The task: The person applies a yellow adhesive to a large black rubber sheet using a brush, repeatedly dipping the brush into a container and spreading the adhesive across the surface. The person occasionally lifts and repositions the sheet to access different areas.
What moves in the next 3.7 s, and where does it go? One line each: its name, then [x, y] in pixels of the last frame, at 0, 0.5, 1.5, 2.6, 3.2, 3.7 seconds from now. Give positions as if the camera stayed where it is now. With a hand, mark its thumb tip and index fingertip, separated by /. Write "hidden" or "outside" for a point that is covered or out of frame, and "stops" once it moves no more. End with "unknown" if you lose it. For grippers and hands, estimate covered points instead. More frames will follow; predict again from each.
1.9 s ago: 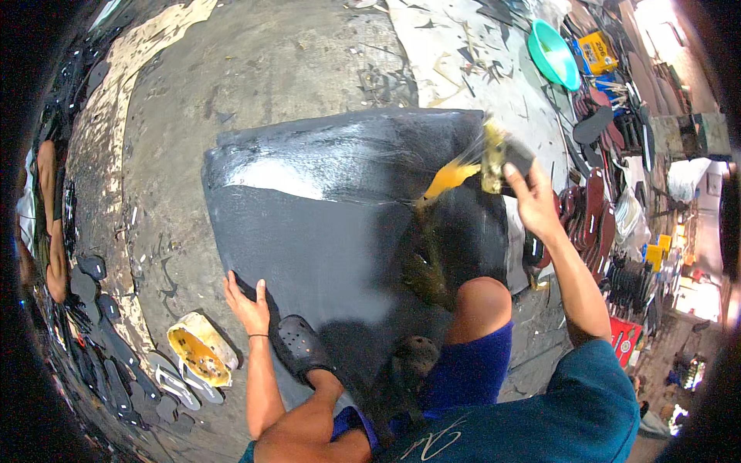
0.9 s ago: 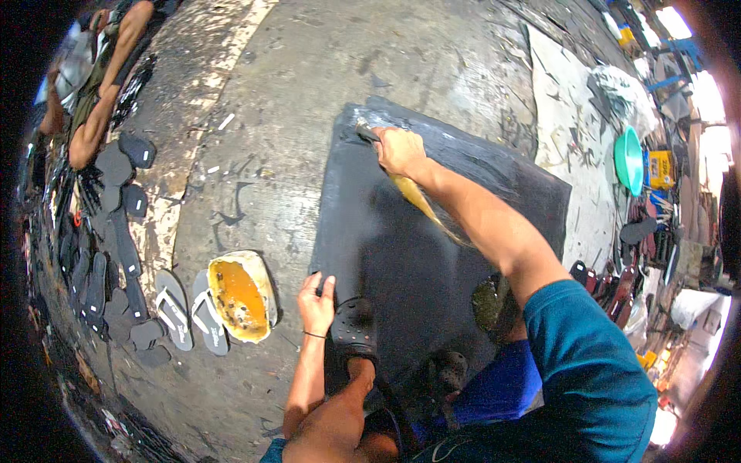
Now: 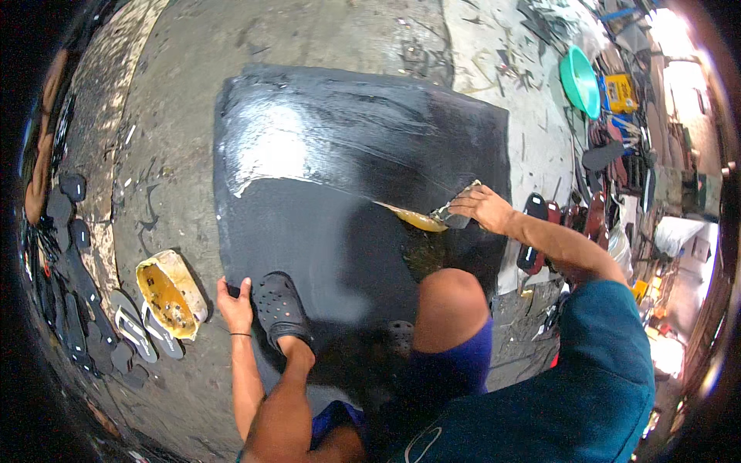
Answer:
flat glue spreader: [456, 210] [482, 239] [229, 212] [484, 272] [270, 199] [249, 247]
left hand: [247, 280]/[233, 276] [239, 294]/[219, 282] [269, 330]/[253, 325] [247, 327]/[226, 320] [265, 338]/[255, 332] [272, 371]/[264, 372]
right hand: [473, 217]/[450, 209] [488, 245]/[487, 239] [259, 207]/[236, 204] [486, 276]/[487, 266] [281, 211]/[285, 200] [268, 239]/[250, 239]

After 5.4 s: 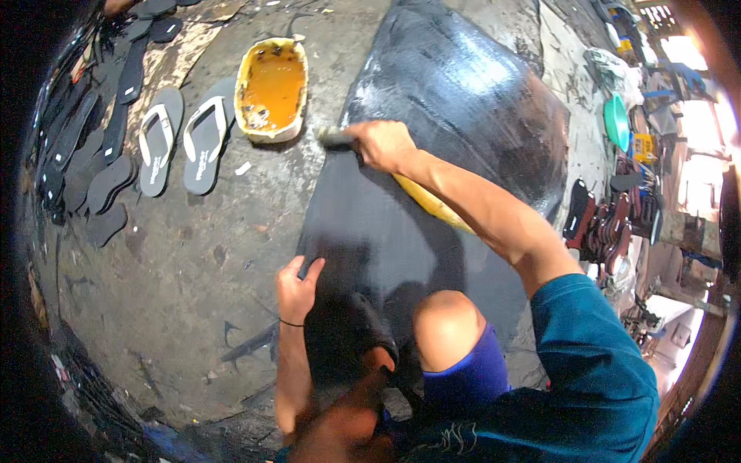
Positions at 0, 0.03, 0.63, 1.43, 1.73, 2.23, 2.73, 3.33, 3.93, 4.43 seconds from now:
flat glue spreader: [336, 138] [334, 164] [452, 213] [506, 282] [516, 239] [365, 176] [329, 215] [477, 319] [495, 379] [465, 381]
left hand: [321, 261]/[311, 265] [320, 265]/[309, 270] [315, 294]/[299, 282] [264, 309]/[263, 298] [285, 323]/[266, 303] [299, 319]/[289, 314] [296, 339]/[278, 329] [235, 233]/[206, 201] [236, 206]/[227, 196] [248, 201]/[231, 189]
right hand: [361, 147]/[347, 138] [360, 170]/[342, 162] [465, 215]/[447, 211] [511, 297]/[516, 291] [512, 249]/[515, 241] [376, 189]/[373, 180] [363, 215]/[341, 207] [482, 329]/[475, 318] [484, 386]/[498, 377] [472, 383]/[467, 388]

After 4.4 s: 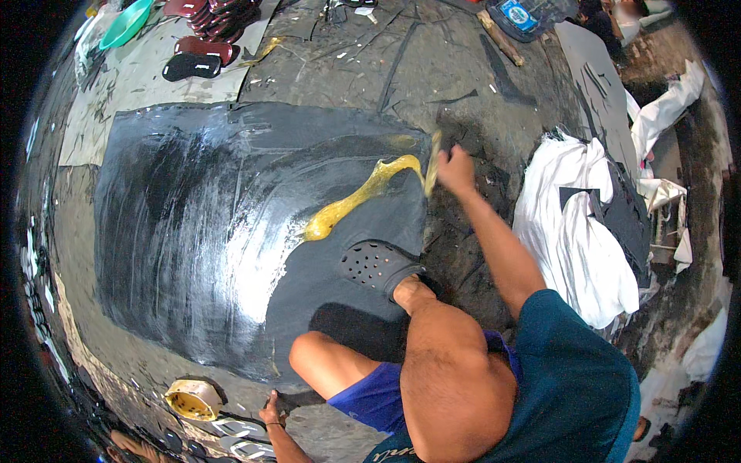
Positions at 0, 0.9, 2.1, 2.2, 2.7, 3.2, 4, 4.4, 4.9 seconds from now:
flat glue spreader: [435, 162] [353, 132] [402, 157] [386, 135] [409, 144] [244, 227] [255, 290] [259, 364] [286, 328]
left hand: [273, 390]/[273, 397] [285, 400]/[276, 410] [284, 397]/[273, 409] [283, 399]/[273, 410] [297, 391]/[278, 399] [304, 391]/[285, 409] [360, 382]/[349, 389] [369, 375]/[366, 376] [390, 374]/[381, 373]
right hand: [438, 152]/[449, 155] [348, 132]/[361, 132] [419, 143]/[397, 147] [425, 136]/[399, 130] [404, 147]/[409, 138] [256, 205]/[251, 210] [270, 290]/[259, 279] [272, 353]/[266, 356] [286, 323]/[286, 330]

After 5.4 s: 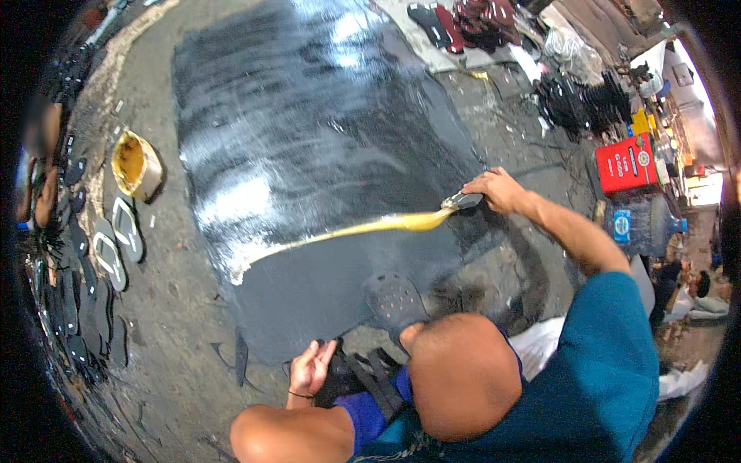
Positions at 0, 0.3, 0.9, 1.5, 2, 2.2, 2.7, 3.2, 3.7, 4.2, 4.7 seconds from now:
glue-coated black rubber sheet: [324, 145] [316, 138] [312, 84] [307, 77] [310, 99] stops
flat glue spreader: [463, 198] [514, 120] [465, 150] [408, 95] [213, 130] [214, 232] [332, 134] [457, 128] [429, 144] [225, 176] [213, 211]
left hand: [310, 343]/[317, 345] [336, 319]/[340, 317] [321, 232]/[320, 230] [304, 202]/[312, 211] [277, 252]/[265, 237] [279, 256]/[271, 246] [270, 265]/[266, 256] [264, 267]/[259, 255] [274, 312]/[265, 297] [286, 305]/[278, 292] [296, 312]/[287, 309]
right hand: [490, 196]/[466, 189] [507, 140]/[510, 122] [471, 146]/[472, 138] [408, 104]/[415, 99] [234, 134]/[229, 131] [241, 207]/[225, 214] [348, 132]/[334, 138] [479, 141]/[468, 127] [430, 148]/[438, 145] [249, 179]/[242, 176] [237, 201]/[227, 207]

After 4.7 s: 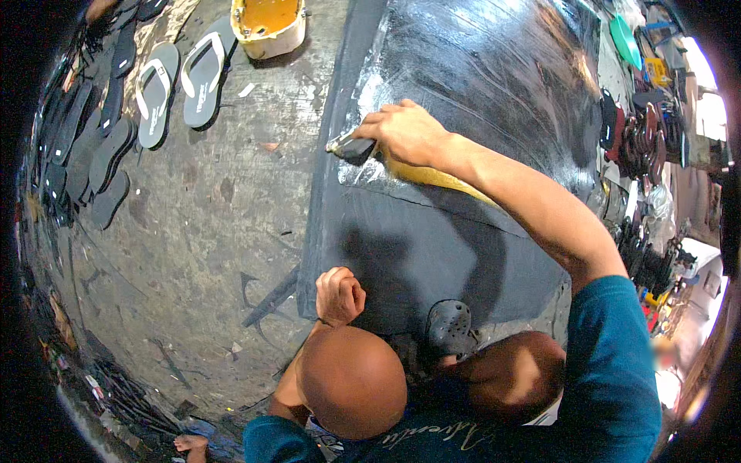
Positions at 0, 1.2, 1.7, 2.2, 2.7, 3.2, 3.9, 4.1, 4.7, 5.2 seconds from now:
glue-coated black rubber sheet: [480, 75] [480, 75] [480, 75] [480, 75] [480, 75] [480, 75] [472, 103] [504, 87] [561, 8] hidden
flat glue spreader: [352, 146] [532, 233] [498, 334] [552, 195] [420, 229] [407, 294] [407, 294] [407, 294] [407, 294] hidden
left hand: [356, 286]/[355, 282] [330, 284]/[332, 277] [319, 287]/[325, 278] [320, 300]/[326, 288] [327, 301]/[332, 291] [294, 176]/[284, 158] [340, 170]/[342, 167] [395, 119]/[391, 117] unknown
right hand: [382, 151]/[361, 146] [537, 239]/[523, 230] [499, 346]/[499, 329] [538, 207]/[544, 198] [423, 252]/[414, 227] [525, 235]/[527, 225] [592, 229]/[588, 234] [628, 201]/[620, 203] [709, 153]/[705, 160] unknown

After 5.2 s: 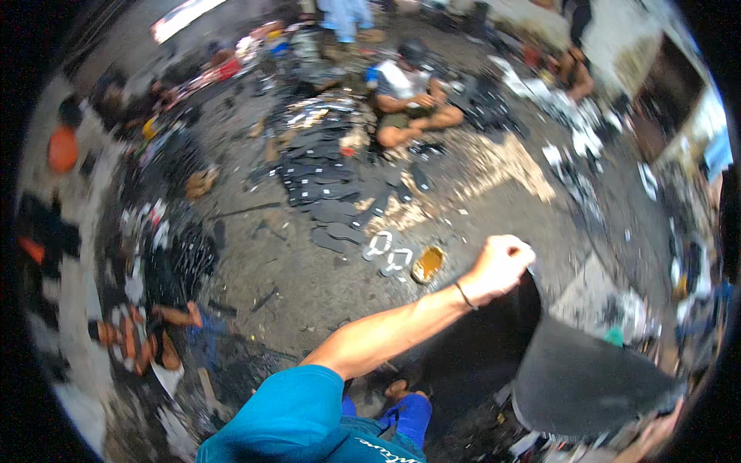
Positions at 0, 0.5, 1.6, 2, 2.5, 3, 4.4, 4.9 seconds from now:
glue-coated black rubber sheet: [544, 376] [473, 303] [170, 142] [174, 102] [185, 90] [192, 71] [224, 114] hidden
left hand: [531, 256]/[529, 262] [244, 175]/[258, 182] [110, 160]/[112, 160] [126, 114]/[128, 114] [158, 74]/[159, 74] [170, 77]/[170, 80] [203, 124]/[205, 128] [241, 123]/[242, 124]
right hand: [656, 386]/[664, 377] [686, 288]/[693, 259] [241, 18]/[248, 11] [220, 11]/[225, 8] [202, 30]/[205, 30] [203, 44]/[207, 45] [216, 175]/[218, 177] [187, 231]/[186, 227]

